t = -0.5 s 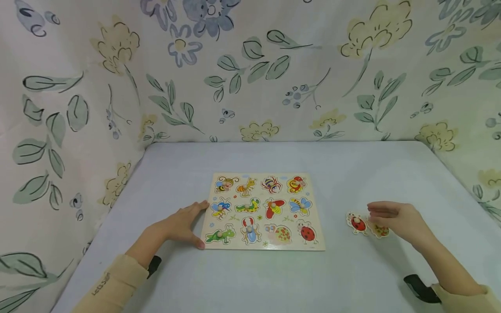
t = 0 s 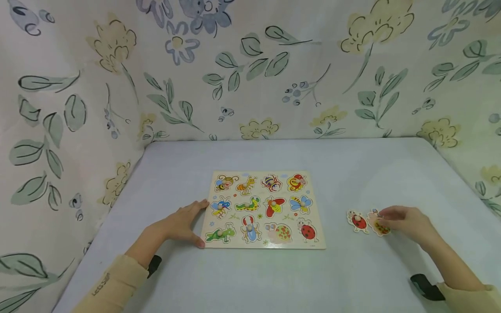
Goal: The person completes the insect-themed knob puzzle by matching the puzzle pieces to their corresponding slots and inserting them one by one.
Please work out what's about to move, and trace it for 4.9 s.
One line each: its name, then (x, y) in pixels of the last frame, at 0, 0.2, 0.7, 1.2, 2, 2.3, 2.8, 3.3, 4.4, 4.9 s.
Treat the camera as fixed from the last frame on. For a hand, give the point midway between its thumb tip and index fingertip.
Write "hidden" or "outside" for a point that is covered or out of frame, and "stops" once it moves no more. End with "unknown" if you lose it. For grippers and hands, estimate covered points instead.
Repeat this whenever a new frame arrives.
pink snail puzzle piece: (380, 223) (379, 223) (379, 223) (372, 218) (341, 223) (329, 228) (319, 231) (304, 233) (280, 233) (276, 233)
right hand: (382, 219) (380, 222) (380, 223) (374, 218) (344, 225) (332, 231) (322, 234) (307, 236) (285, 235) (281, 234)

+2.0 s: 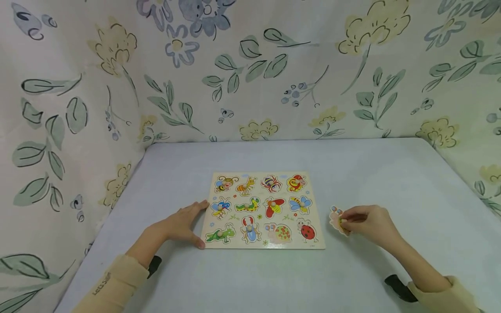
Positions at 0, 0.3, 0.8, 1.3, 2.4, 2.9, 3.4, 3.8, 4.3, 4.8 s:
pink snail puzzle piece: (340, 223) (328, 227) (318, 230) (303, 233) (280, 233) stops
right hand: (343, 225) (331, 231) (322, 234) (307, 236) (285, 235) (281, 234) (279, 235) (278, 236) (278, 236) (284, 235)

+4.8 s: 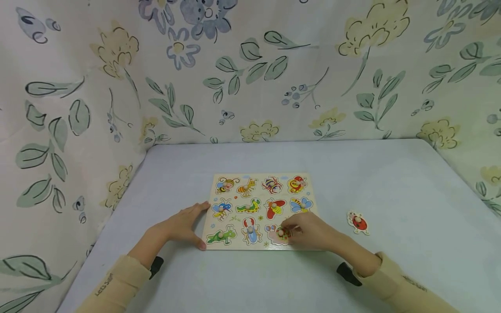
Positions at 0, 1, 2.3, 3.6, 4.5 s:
red ladybug puzzle piece: (359, 223) (359, 223) (358, 222) (353, 224) (329, 231)
right hand: (284, 236) (311, 230) (360, 223) (351, 223) (326, 231)

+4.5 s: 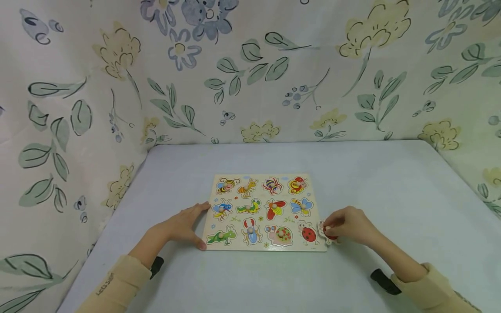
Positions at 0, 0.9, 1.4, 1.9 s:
red ladybug puzzle piece: (329, 232) (309, 232) stops
right hand: (327, 232) (305, 234) stops

